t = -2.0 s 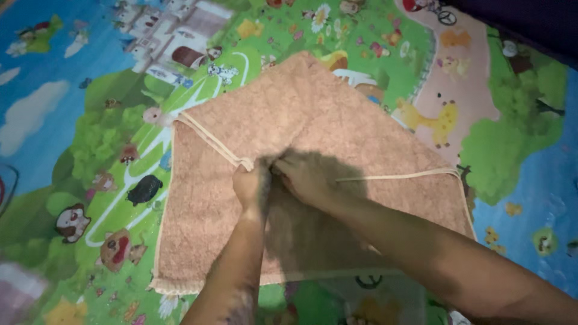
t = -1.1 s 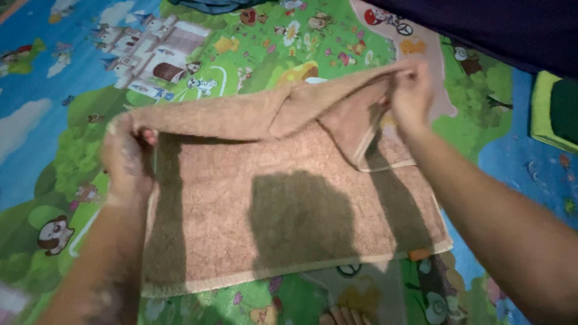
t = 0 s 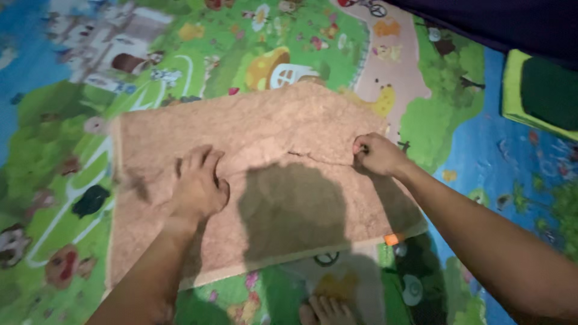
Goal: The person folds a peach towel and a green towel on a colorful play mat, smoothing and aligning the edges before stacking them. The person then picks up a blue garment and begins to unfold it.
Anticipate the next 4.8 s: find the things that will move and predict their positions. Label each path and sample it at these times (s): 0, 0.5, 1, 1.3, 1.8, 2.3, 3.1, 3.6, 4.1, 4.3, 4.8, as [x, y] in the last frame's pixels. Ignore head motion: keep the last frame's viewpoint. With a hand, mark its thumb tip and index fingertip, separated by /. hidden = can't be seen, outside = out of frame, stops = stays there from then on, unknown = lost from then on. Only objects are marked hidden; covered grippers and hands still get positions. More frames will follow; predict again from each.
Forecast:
peach towel: [257, 185] [262, 176] [263, 170] [261, 191] [267, 192] [272, 187] [272, 185] [277, 185] [261, 180] [272, 170] [299, 148]
left hand: [221, 182]/[217, 151] [241, 172]/[249, 142] [187, 195]/[190, 158] [167, 210]/[167, 181] [154, 210]/[157, 200] [161, 229]/[160, 218] [149, 239]/[140, 229] [152, 247]/[151, 229] [365, 175]/[364, 160] [375, 142]/[371, 134] [383, 116]/[378, 110]
right hand: [360, 154]/[357, 153] [369, 128]/[370, 129] [384, 145]/[395, 150] [386, 169]/[386, 170] [394, 161]/[383, 162] [397, 158]/[388, 158] [399, 147]/[387, 150] [395, 149]/[388, 147] [380, 148]/[369, 166] [372, 155]/[362, 147] [394, 125]/[379, 120]

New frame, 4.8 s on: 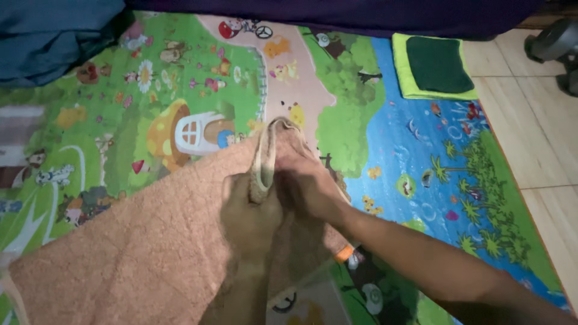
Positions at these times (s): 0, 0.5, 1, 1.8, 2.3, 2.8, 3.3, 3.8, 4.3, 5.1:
peach towel: [190, 242] [193, 232] [188, 231] [177, 252] [204, 272] [195, 280] [178, 293] outside [153, 300] [144, 304]
left hand: [269, 177]/[262, 173] [322, 214]/[314, 191] [336, 215]/[332, 201] [298, 257]/[299, 238] outside/[158, 294] outside outside outside outside outside
right hand: [292, 172]/[278, 170] [286, 161]/[281, 153] [302, 169]/[299, 153] [314, 178]/[322, 156] [230, 301]/[200, 272] [216, 313]/[181, 314] [194, 316]/[161, 311] outside outside outside

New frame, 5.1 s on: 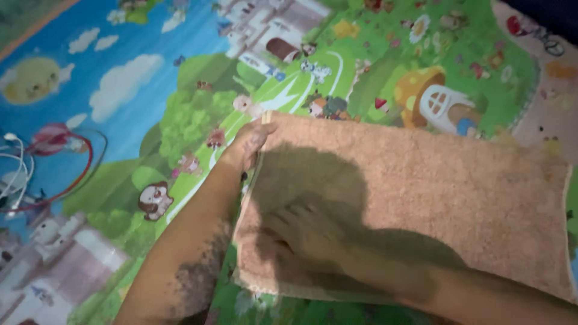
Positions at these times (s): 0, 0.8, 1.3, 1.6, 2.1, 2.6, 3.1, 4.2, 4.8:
peach towel: [402, 217] [398, 222] [404, 220] [402, 214] [404, 217] [406, 218] [410, 222] [418, 220] [414, 223]
left hand: [275, 123]/[278, 121] [273, 122]/[275, 129] [269, 126]/[264, 136] [266, 120]/[264, 130] [266, 129]/[259, 143] [256, 140]/[252, 139] [277, 221]/[256, 211] [376, 178]/[384, 147] [386, 190]/[389, 159]
right hand: [280, 250]/[270, 230] [284, 264]/[266, 245] [286, 276]/[262, 257] [281, 278]/[261, 246] [287, 294]/[263, 263] [279, 293]/[246, 276] [338, 293]/[321, 264] [376, 287]/[365, 253] [390, 295]/[371, 264]

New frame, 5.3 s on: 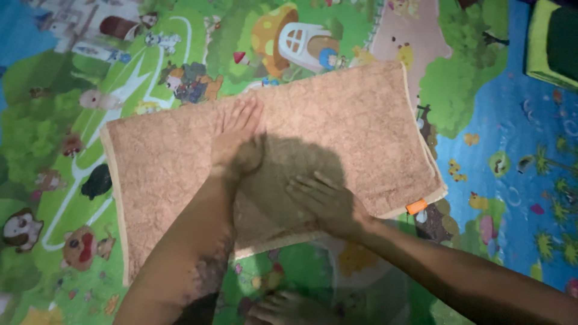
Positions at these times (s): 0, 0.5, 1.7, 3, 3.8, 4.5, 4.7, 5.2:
peach towel: [271, 170] [265, 171] [279, 159] [289, 157] [278, 156] [274, 156] [268, 156] [266, 165]
left hand: [262, 132]/[258, 103] [279, 130]/[279, 101] [334, 120]/[340, 91] [359, 112]/[365, 83] [387, 170]/[398, 139] [389, 170]/[391, 147] [342, 127]/[342, 104] [277, 105]/[266, 80]
right hand: [304, 231]/[289, 189] [321, 229]/[307, 195] [365, 207]/[347, 181] [454, 205]/[433, 174] [416, 92]/[414, 95] [403, 71]/[410, 72] [358, 91]/[363, 62] [290, 108]/[292, 80]

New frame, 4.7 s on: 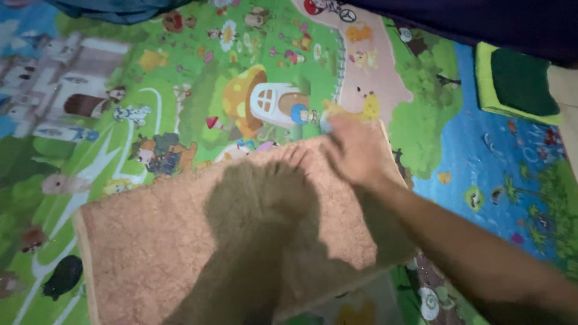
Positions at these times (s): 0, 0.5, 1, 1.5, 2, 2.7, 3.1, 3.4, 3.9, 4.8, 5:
peach towel: [248, 230] [246, 240] [246, 240] [246, 240] [246, 240] [241, 233] [233, 235] [233, 235] [233, 235] [241, 238] [240, 236]
left hand: [319, 185]/[316, 163] [251, 170]/[238, 147] [254, 191]/[245, 167] [241, 201]/[227, 171] [242, 201]/[231, 176] [165, 165]/[163, 150] [222, 197]/[207, 172] [179, 211]/[165, 178] [223, 178]/[207, 149] [102, 190]/[90, 173] [82, 186]/[70, 178]
right hand: [329, 148]/[330, 122] [264, 172]/[264, 144] [269, 181]/[267, 151] [250, 193]/[247, 160] [248, 197]/[244, 167] [262, 143]/[257, 132] [236, 181]/[235, 148] [246, 191]/[244, 160] [240, 165]/[239, 136] [260, 169]/[257, 144] [260, 167]/[257, 143]

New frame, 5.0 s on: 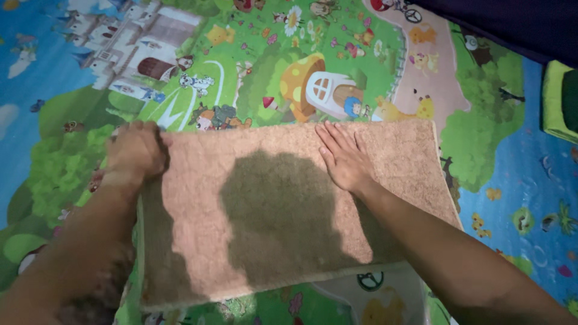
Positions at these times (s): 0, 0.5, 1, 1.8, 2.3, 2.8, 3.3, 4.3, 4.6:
left hand: [166, 141]/[156, 133] [263, 169]/[256, 142] [302, 173]/[294, 148] [223, 152]/[204, 129] [239, 173]/[226, 142] [314, 221]/[305, 189] [311, 225]/[306, 196] [236, 207]/[227, 177] [221, 229]/[211, 198]
right hand: [321, 149]/[319, 126] [316, 157]/[317, 133] [310, 164]/[307, 139] [390, 138]/[397, 118] [394, 144]/[399, 121] [327, 217]/[323, 189] [324, 225]/[319, 193] [364, 185]/[370, 157] [396, 187]/[401, 161]

